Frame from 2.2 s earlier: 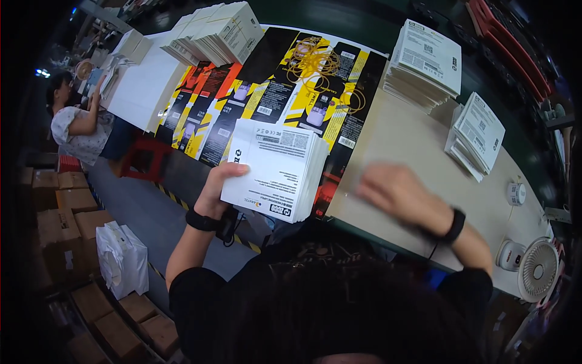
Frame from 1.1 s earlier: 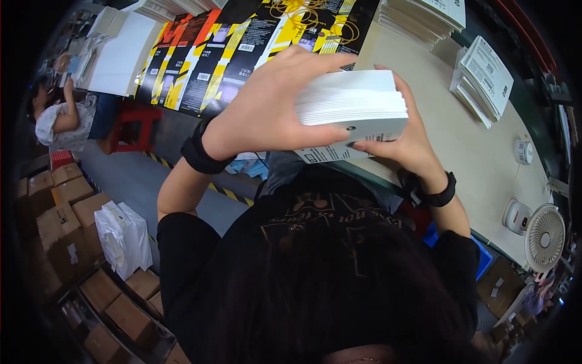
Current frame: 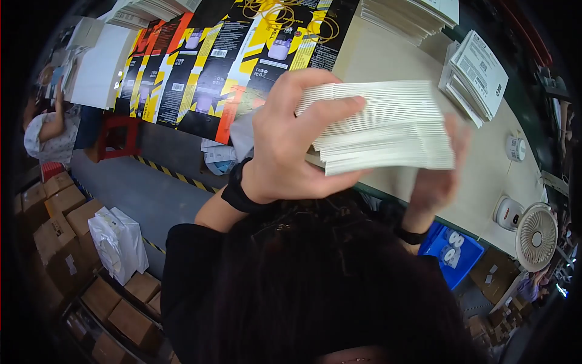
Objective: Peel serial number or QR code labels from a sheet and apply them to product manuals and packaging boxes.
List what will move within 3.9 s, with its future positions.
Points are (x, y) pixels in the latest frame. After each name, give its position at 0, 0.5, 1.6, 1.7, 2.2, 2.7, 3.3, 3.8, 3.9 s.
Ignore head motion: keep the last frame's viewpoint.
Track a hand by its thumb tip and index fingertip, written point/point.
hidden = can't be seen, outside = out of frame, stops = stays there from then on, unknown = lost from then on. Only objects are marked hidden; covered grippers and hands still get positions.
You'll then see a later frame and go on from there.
thick stack of white packaging sleeves: (377, 114) (360, 105) (345, 90) (346, 86) (332, 79) (265, 93) (201, 116) stops
thin stack of white packaging sleeves: (387, 155) (364, 154) (355, 169) (356, 168) (354, 165) (353, 169) (347, 169) (352, 113) (354, 107)
long strip of QR code labels: (242, 136) (236, 130) (224, 129) (226, 127) (222, 129) (171, 143) (172, 160) (221, 196) (234, 193)
left hand: (359, 166)/(357, 94) (323, 142)/(341, 102) (323, 117)/(331, 87) (331, 124)/(330, 83) (317, 106)/(315, 59) (193, 58)/(189, 54) (154, 75)/(149, 61) (219, 161)/(223, 141) (237, 162)/(241, 143)
right hand: (451, 165)/(466, 131) (351, 166)/(353, 130) (357, 194)/(359, 160) (360, 192)/(358, 157) (354, 192)/(357, 155) (351, 186)/(357, 154) (349, 181)/(356, 149) (338, 81)/(348, 71) (339, 78)/(350, 76)

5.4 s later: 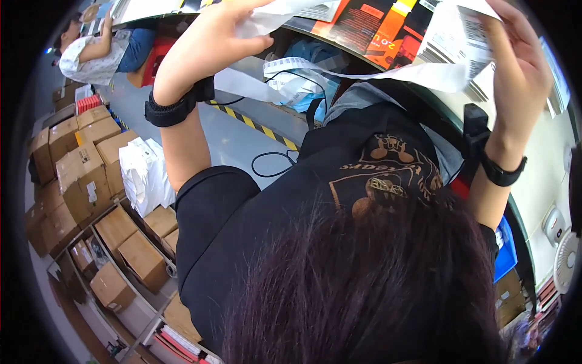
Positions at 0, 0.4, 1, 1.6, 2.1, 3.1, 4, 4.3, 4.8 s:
long strip of QR code labels: (427, 75) (365, 5) (452, 6) (379, 72) (460, 107) (450, 58) (458, 70) (467, 60) (472, 77)
small QR code sticker: hidden hidden hidden hidden hidden hidden (470, 64) (511, 28) (499, 37)
left hand: (272, 35)/(279, 14) (248, 51)/(247, 31) (232, 4)/outside (292, 62)/(298, 67) (301, 82)/(302, 72) (443, 57)/(434, 8) (462, 60)/(456, 58) (460, 57)/(455, 53) (461, 67)/(457, 53)

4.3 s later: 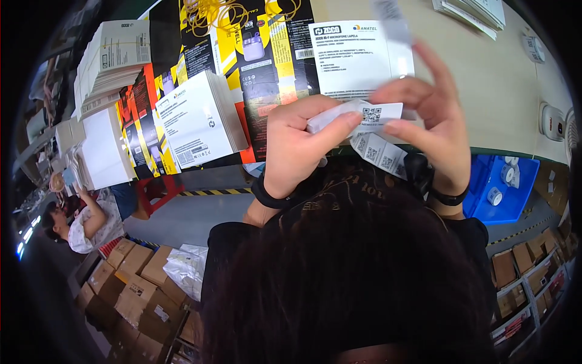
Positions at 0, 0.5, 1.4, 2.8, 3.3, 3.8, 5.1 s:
long strip of QR code labels: (364, 129) (380, 133) (381, 167) (384, 166) (401, 168) (415, 169) (397, 166)
small QR code sticker: (392, 20) (386, 44) (389, 29) (429, 24) (425, 39) (496, 60) (379, 75)
small QR code sticker: (376, 115) (370, 110) (364, 76) (364, 75) (367, 75) (433, 74) hidden
white printed packaging sleeve: (362, 63) (362, 63) (362, 63) (362, 63) (369, 72) (432, 70) (441, 58)
left hand: (358, 122)/(352, 115) (366, 124)/(354, 110) (375, 165)/(359, 164) (373, 167)/(353, 164) (379, 160)/(364, 160) (391, 168)/(373, 169) (377, 163)/(362, 163)
right hand: (397, 106)/(416, 39) (385, 111)/(401, 56) (381, 75)/(398, 40) (406, 63)/(429, 36) (425, 80)/(434, 52) (479, 90)/(491, 69) (377, 69)/(393, 65)

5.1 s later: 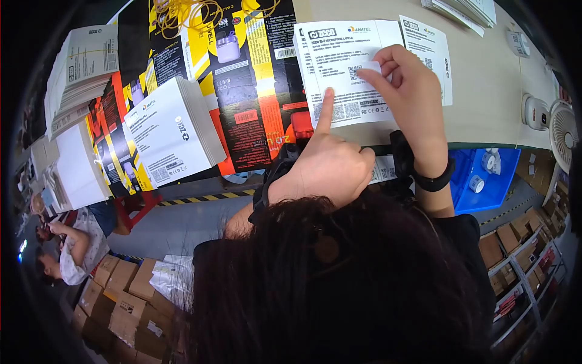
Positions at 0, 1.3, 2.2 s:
long strip of QR code labels: (384, 168) (420, 169) (383, 136)
small QR code sticker: (362, 74) (420, 73) hidden
left hand: (363, 167)/(348, 167) (403, 160)/(389, 164) (374, 113)/(361, 103)
right hand: (362, 69)/(378, 64) (471, 86)/(471, 75) (398, 116)/(399, 104)

